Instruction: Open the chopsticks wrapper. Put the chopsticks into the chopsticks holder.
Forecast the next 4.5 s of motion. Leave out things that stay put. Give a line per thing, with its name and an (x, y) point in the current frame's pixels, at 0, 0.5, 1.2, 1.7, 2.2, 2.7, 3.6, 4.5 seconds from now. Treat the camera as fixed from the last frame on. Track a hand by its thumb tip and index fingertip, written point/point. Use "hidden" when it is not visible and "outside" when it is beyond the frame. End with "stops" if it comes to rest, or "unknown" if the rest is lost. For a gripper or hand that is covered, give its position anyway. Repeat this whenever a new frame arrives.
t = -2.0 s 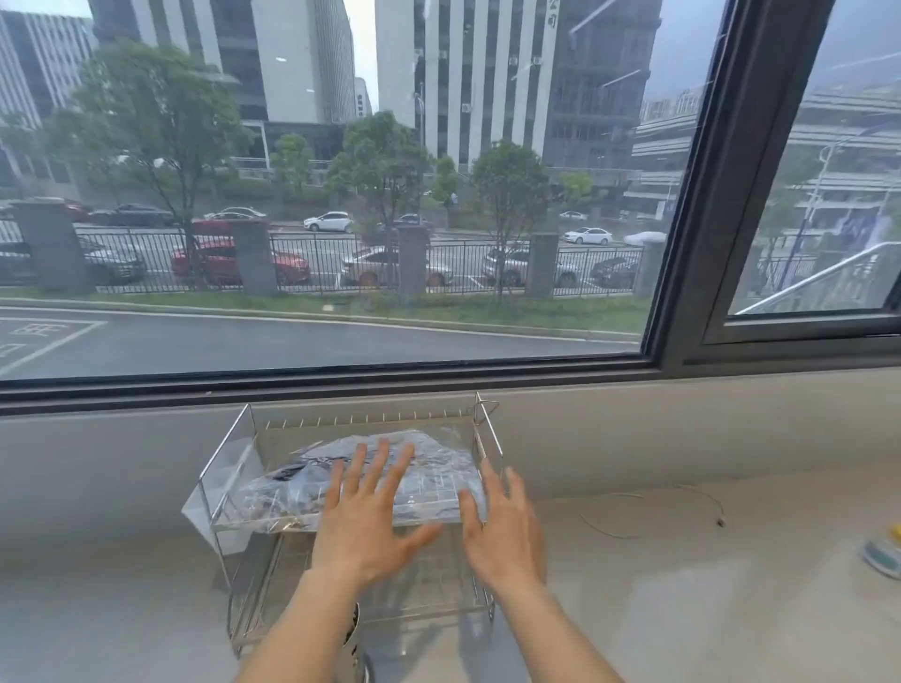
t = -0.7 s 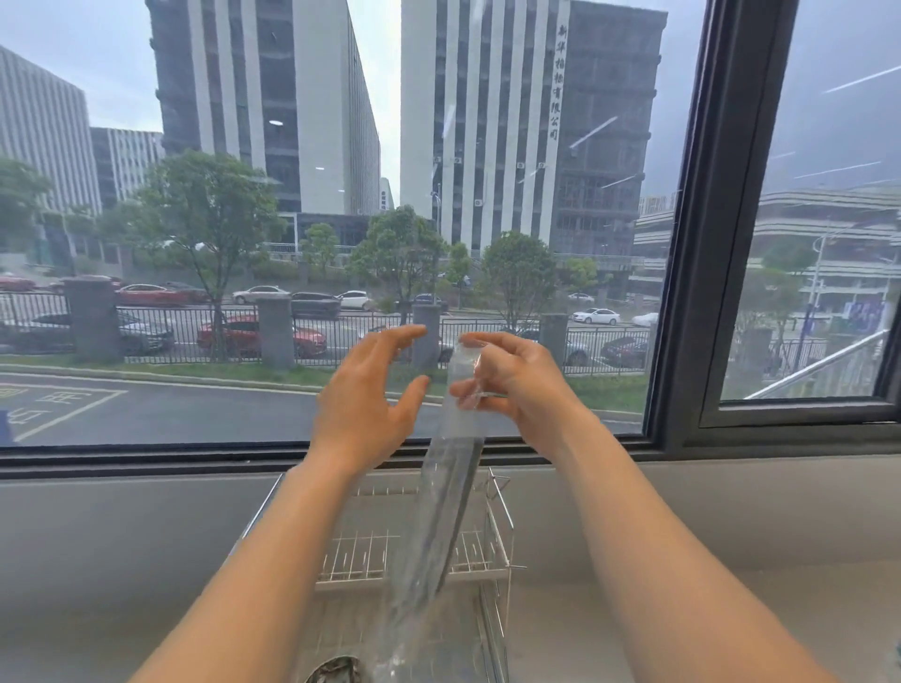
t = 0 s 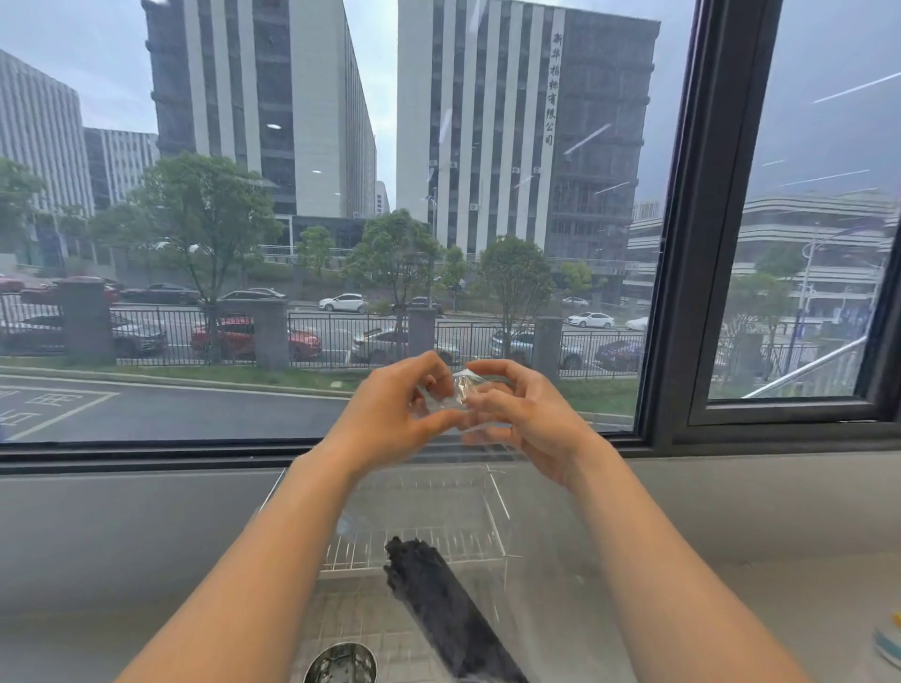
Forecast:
clear plastic wrapper: (458, 542) (457, 530) (446, 526) (466, 523) (466, 505) (456, 504) (473, 474) (424, 482)
bundle of black chopsticks: (450, 614) (433, 607) (459, 581) (464, 605) (450, 573) (446, 583) (464, 530) (500, 512)
left hand: (471, 416)/(450, 394) (418, 374)/(422, 375) (436, 438)/(417, 423) (401, 394)/(399, 393) (384, 420)/(386, 419) (355, 399)/(335, 394) (457, 409)/(451, 409) (338, 469)/(321, 453)
right hand: (463, 402)/(464, 373) (474, 430)/(475, 415) (478, 423)/(476, 411) (505, 425)/(502, 412) (507, 419)/(508, 406) (496, 413)/(497, 397) (460, 560)/(447, 608) (477, 502)/(482, 501)

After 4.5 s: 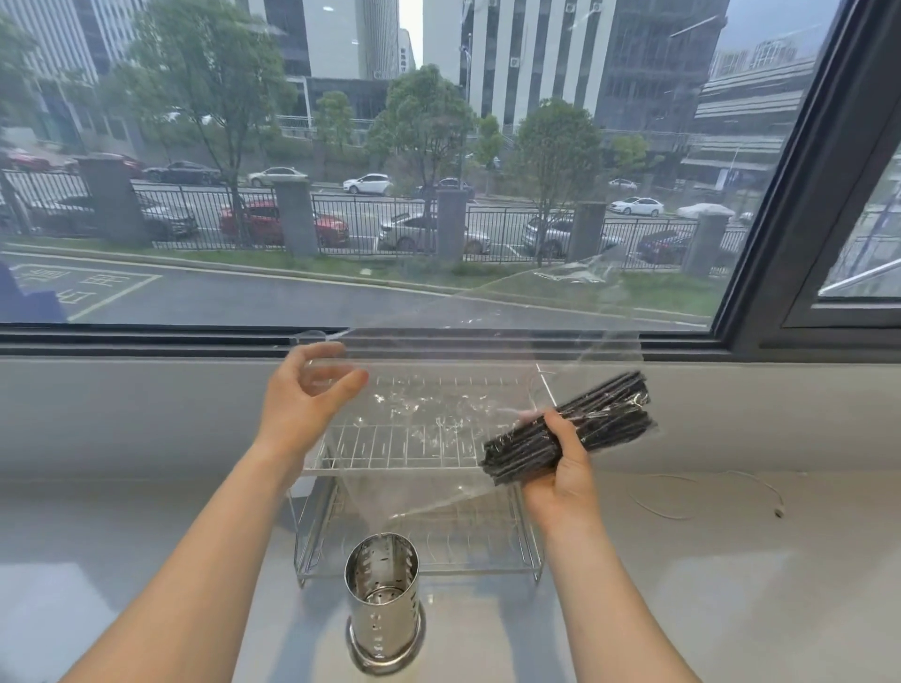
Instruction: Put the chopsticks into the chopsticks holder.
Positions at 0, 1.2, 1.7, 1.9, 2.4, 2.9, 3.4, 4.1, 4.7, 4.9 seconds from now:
clear plastic wrapper: (472, 387) (382, 391) (381, 416) (379, 414) (377, 410) (370, 408) (366, 416) (329, 413) (347, 400) (347, 421)
bundle of black chopsticks: (567, 428) (499, 400) (485, 432) (476, 441) (412, 526) (382, 566) stops
left hand: (367, 371)/(346, 350) (341, 417)/(337, 430) (339, 462)/(335, 452) (335, 459)/(334, 452) (334, 450)/(330, 445) (325, 449)/(319, 443) (316, 445)/(312, 443) (281, 439)/(281, 447) (293, 414)/(291, 423) (293, 438)/(292, 449)
right hand: (536, 413)/(541, 411) (456, 410)/(465, 409) (444, 439)/(456, 430) (439, 437)/(445, 433) (437, 431)/(455, 412) (417, 435)/(436, 416) (410, 436)/(429, 425) (404, 462)/(417, 444) (400, 479)/(398, 471) (398, 491)/(398, 490)

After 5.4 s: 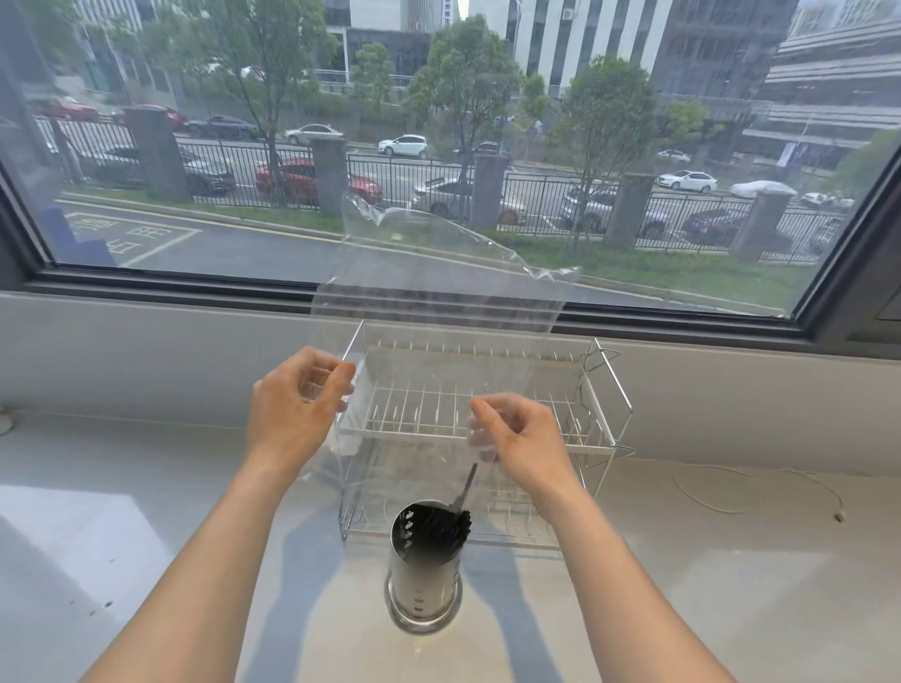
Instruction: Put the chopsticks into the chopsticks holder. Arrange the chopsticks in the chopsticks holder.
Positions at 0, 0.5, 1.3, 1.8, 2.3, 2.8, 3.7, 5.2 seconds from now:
clear plastic wrapper: (429, 345) (488, 329) (715, 611) (739, 657) stops
perforated steel chopstick holder: (425, 570) (425, 570) (431, 577) (440, 590) (471, 608) stops
single black chopstick: hidden (475, 508) (475, 508) (475, 508) (504, 526) (498, 445) (505, 480) (481, 441)
left hand: (351, 362)/(347, 375) (358, 396)/(348, 379) (420, 533)/(414, 489) (403, 549)/(417, 521) (454, 549)/(451, 532) (491, 450)/(501, 437) (479, 491)/(477, 485) (414, 400)/(428, 401)
right hand: (475, 405)/(469, 406) (531, 382)/(524, 383) (737, 649)/(710, 672) (647, 629)/(653, 621) (497, 502)/(495, 500) (505, 423)/(516, 404) (573, 464)/(588, 459) (541, 481)/(540, 472)

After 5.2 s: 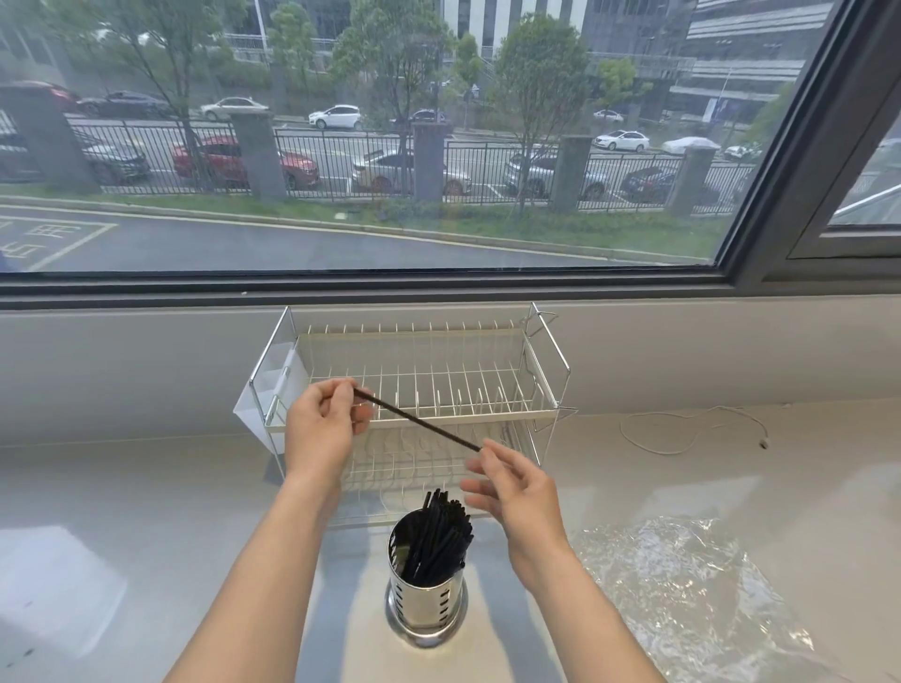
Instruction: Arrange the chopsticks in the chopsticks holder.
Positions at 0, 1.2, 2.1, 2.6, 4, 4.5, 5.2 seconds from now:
single black chopstick: hidden hidden (437, 445) (475, 468) (444, 435) hidden hidden
left hand: (343, 387)/(358, 386) (424, 477)/(440, 471) (370, 415)/(365, 407) (399, 493)/(404, 484) (383, 416)/(374, 418) (438, 493)/(445, 472) (421, 438)/(431, 432)
right hand: (484, 453)/(483, 445) (462, 515)/(457, 505) (501, 451)/(503, 439) (521, 439)/(538, 427) (511, 442)/(510, 435) (448, 510)/(451, 507) (482, 502)/(476, 493)

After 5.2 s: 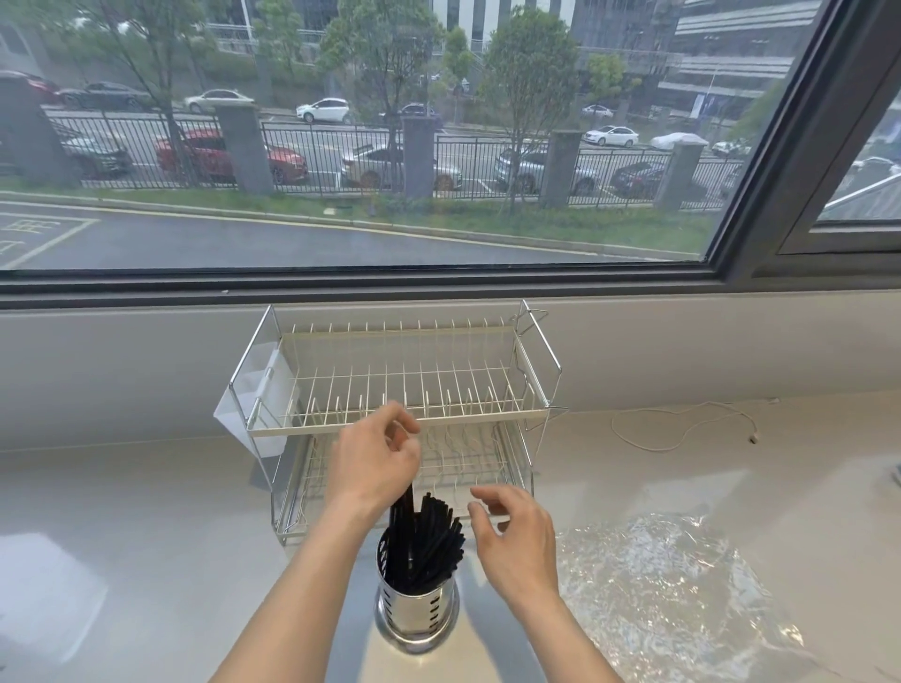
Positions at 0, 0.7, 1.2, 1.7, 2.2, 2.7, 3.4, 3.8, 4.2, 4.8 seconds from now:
single black chopstick: (398, 493) (462, 455) (421, 467) (379, 506) hidden hidden hidden hidden hidden hidden
single black chopstick: hidden hidden hidden hidden (454, 514) (434, 457) (381, 508) hidden hidden hidden
left hand: (408, 441)/(419, 435) (389, 490)/(387, 487) (341, 481)/(356, 472) (359, 457)/(375, 447) (390, 522)/(400, 515) (380, 449)/(367, 437) (375, 449)/(374, 441) (409, 521)/(400, 489) (390, 532)/(395, 507) (381, 521)/(387, 507)
right hand: (472, 505)/(466, 496) (521, 425)/(528, 416) (492, 458)/(493, 453) (443, 516)/(444, 516) (458, 471)/(463, 466) (508, 451)/(508, 450) (452, 505)/(456, 502) (428, 535)/(415, 512) (424, 543)/(428, 502) (417, 561)/(430, 495)

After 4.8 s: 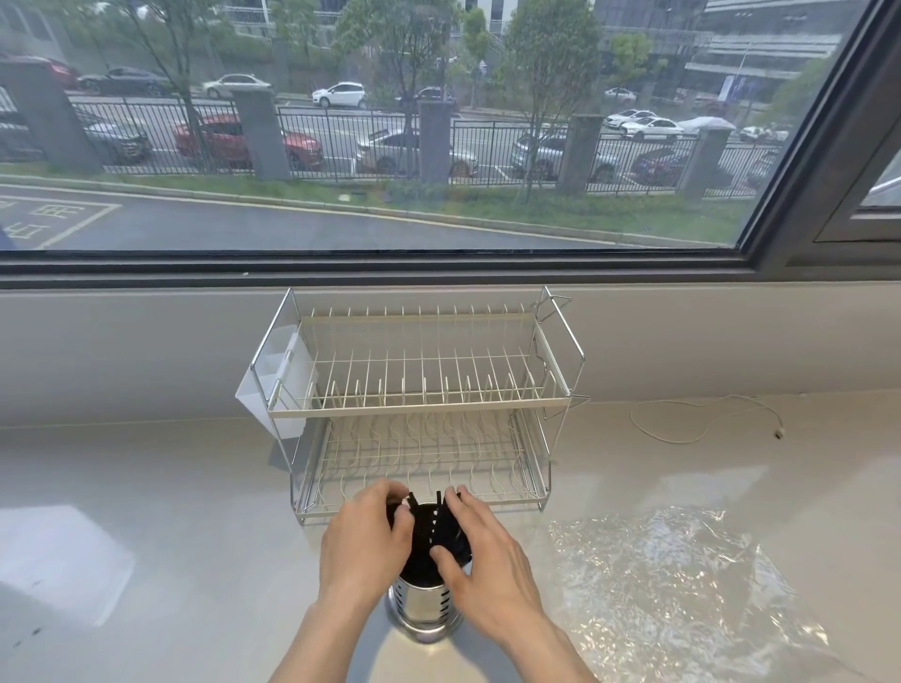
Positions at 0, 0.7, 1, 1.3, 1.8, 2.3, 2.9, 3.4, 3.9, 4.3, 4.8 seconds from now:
pair of black chopsticks: hidden hidden hidden hidden (461, 420) (476, 442) hidden hidden hidden hidden hidden
single black chopstick: hidden hidden hidden hidden hidden hidden hidden hidden (439, 434) (481, 449) hidden
left hand: (400, 504)/(406, 491) (430, 494)/(425, 473) (434, 486)/(434, 480) (433, 471)/(428, 471) (386, 408)/(377, 413) (408, 475)/(410, 470) (428, 502)/(442, 499) (434, 482)/(449, 473) (387, 384)/(385, 379) (412, 487)/(411, 458) (430, 503)/(422, 461)
right hand: (436, 545)/(449, 481) (435, 544)/(451, 480) (436, 544)/(451, 480) (437, 539)/(451, 483) (520, 420)/(514, 405) (532, 410)/(529, 396) (425, 534)/(422, 526) (478, 494)/(469, 483) (490, 465)/(489, 461) (513, 416)/(524, 389) (465, 504)/(461, 476)

